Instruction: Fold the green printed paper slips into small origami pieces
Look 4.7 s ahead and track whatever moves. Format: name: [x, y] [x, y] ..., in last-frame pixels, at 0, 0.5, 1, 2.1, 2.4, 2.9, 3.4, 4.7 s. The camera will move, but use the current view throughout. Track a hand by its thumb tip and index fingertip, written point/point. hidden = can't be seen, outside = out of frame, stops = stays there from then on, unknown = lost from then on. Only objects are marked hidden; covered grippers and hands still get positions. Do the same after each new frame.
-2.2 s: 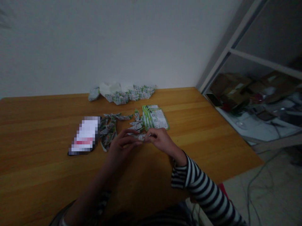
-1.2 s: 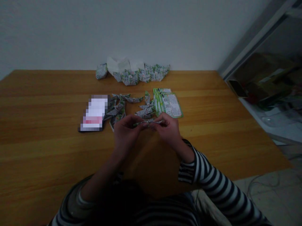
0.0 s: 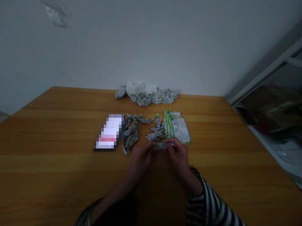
folded green printed paper piece: [161, 146] [160, 145] [158, 147] [160, 146] [157, 145] [157, 145] [157, 145] [140, 147]
left hand: [155, 148]/[160, 148] [157, 147]/[159, 147] [156, 148]/[158, 148] [154, 147]/[158, 147] [141, 140]/[144, 127] [144, 138]/[144, 126] [137, 136]/[138, 126] [133, 136]/[137, 133]
right hand: [167, 144]/[164, 144] [166, 144]/[162, 144] [165, 144]/[160, 145] [165, 144]/[160, 143] [172, 140]/[170, 129] [181, 132]/[177, 127] [177, 134]/[173, 130] [144, 150]/[138, 145]

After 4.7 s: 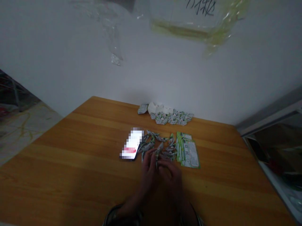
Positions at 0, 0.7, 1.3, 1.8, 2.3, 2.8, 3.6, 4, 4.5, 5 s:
folded green printed paper piece: [167, 157] [165, 155] [163, 157] [159, 160] [158, 160] [161, 159] [162, 159] stops
left hand: [155, 154]/[156, 151] [156, 151]/[156, 145] [154, 150]/[157, 146] [158, 155]/[158, 147] [146, 150]/[158, 147] [147, 152]/[158, 146] [151, 155]/[158, 146] [154, 156]/[159, 147] [157, 158]/[160, 147] [163, 160]/[163, 149]
right hand: [162, 167]/[158, 163] [169, 156]/[167, 158] [168, 160]/[166, 161] [160, 162]/[158, 163] [161, 163]/[159, 163] [160, 162]/[161, 163] [161, 163]/[161, 163] [162, 164]/[162, 167] [162, 164]/[161, 167] [163, 163]/[165, 166]

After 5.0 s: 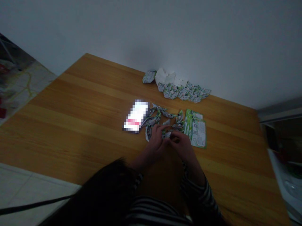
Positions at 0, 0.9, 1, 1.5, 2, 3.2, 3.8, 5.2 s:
folded green printed paper piece: [164, 134] [162, 136] [163, 137] [159, 136] [161, 136] [158, 133] [161, 133] [155, 137]
folded green printed paper piece: [177, 127] [177, 127] [177, 127] [176, 131] [175, 131] [165, 138] [167, 136] hidden
left hand: [168, 138]/[169, 126] [170, 140]/[164, 123] [170, 143]/[165, 123] [158, 128]/[159, 118] [160, 128]/[161, 121] [159, 129]/[160, 124] [164, 134]/[165, 125] [152, 124]/[157, 124]
right hand: [168, 140]/[169, 143] [171, 145]/[169, 141] [173, 143]/[171, 141] [181, 131]/[178, 130] [177, 133]/[175, 134] [167, 141]/[166, 143] [164, 139]/[164, 143] [182, 125]/[179, 126]

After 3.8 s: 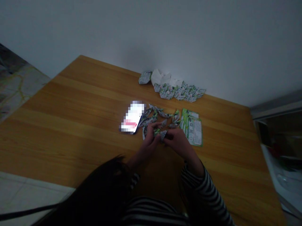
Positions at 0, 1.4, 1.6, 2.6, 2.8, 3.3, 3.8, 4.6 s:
folded green printed paper piece: [157, 132] [152, 137] [152, 136] [146, 132] [147, 131] [151, 135] stops
folded green printed paper piece: [173, 126] [174, 123] [165, 128] [154, 133] [154, 133] [154, 133] [152, 135] hidden
left hand: [160, 134]/[161, 125] [148, 125]/[154, 124] [148, 125]/[154, 123] [151, 125]/[158, 125] [151, 126]/[158, 125] [145, 127]/[157, 122] [142, 126]/[150, 132] [149, 135]/[160, 130]
right hand: [161, 138]/[161, 142] [178, 124]/[175, 125] [169, 131]/[164, 129] [153, 138]/[151, 137] [153, 138]/[152, 137] [156, 138]/[155, 140] [154, 139]/[152, 142] [151, 141]/[152, 145]

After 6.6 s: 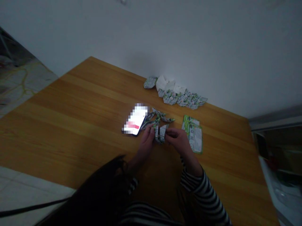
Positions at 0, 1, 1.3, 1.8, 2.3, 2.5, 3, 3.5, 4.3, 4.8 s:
folded green printed paper piece: [156, 134] [155, 133] [160, 135] [149, 133] [149, 133] [150, 133] [151, 132] [152, 133] [155, 136] [154, 136]
folded green printed paper piece: [165, 128] [165, 128] [165, 128] [165, 128] [164, 135] [166, 136] [163, 132] [160, 134] [159, 135] hidden
left hand: [153, 129]/[157, 126] [156, 131]/[158, 128] [162, 135]/[163, 135] [143, 124]/[148, 125] [143, 124]/[149, 125] [144, 124]/[150, 124] [147, 125]/[153, 124] [150, 127]/[153, 121] [150, 131]/[158, 129] [154, 133]/[157, 130]
right hand: [163, 137]/[161, 135] [162, 138]/[158, 138] [159, 142]/[157, 143] [166, 124]/[164, 123] [167, 134]/[164, 133] [168, 135]/[165, 134] [164, 134]/[162, 133] [160, 135]/[158, 135] [156, 140]/[157, 141] [155, 141]/[159, 144]

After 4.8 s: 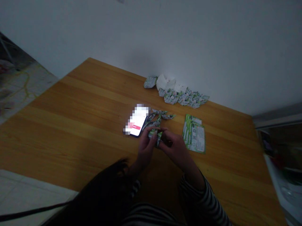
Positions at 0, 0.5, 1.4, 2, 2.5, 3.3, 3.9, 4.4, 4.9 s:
folded green printed paper piece: [156, 137] [157, 138] [164, 138] [164, 138] [164, 138] [164, 138] [157, 135] [160, 136] [160, 134]
left hand: [156, 134]/[159, 130] [151, 132]/[158, 131] [162, 137]/[163, 131] [164, 137]/[163, 132] [163, 138]/[162, 132] [162, 137]/[162, 132] [153, 131]/[160, 131] [156, 133]/[163, 131] [160, 136]/[164, 132]
right hand: [157, 142]/[161, 145] [157, 143]/[163, 149] [167, 143]/[168, 148] [167, 143]/[167, 146] [167, 143]/[167, 147] [166, 142]/[167, 146] [159, 140]/[159, 144] [161, 140]/[160, 142] [161, 139]/[157, 142]

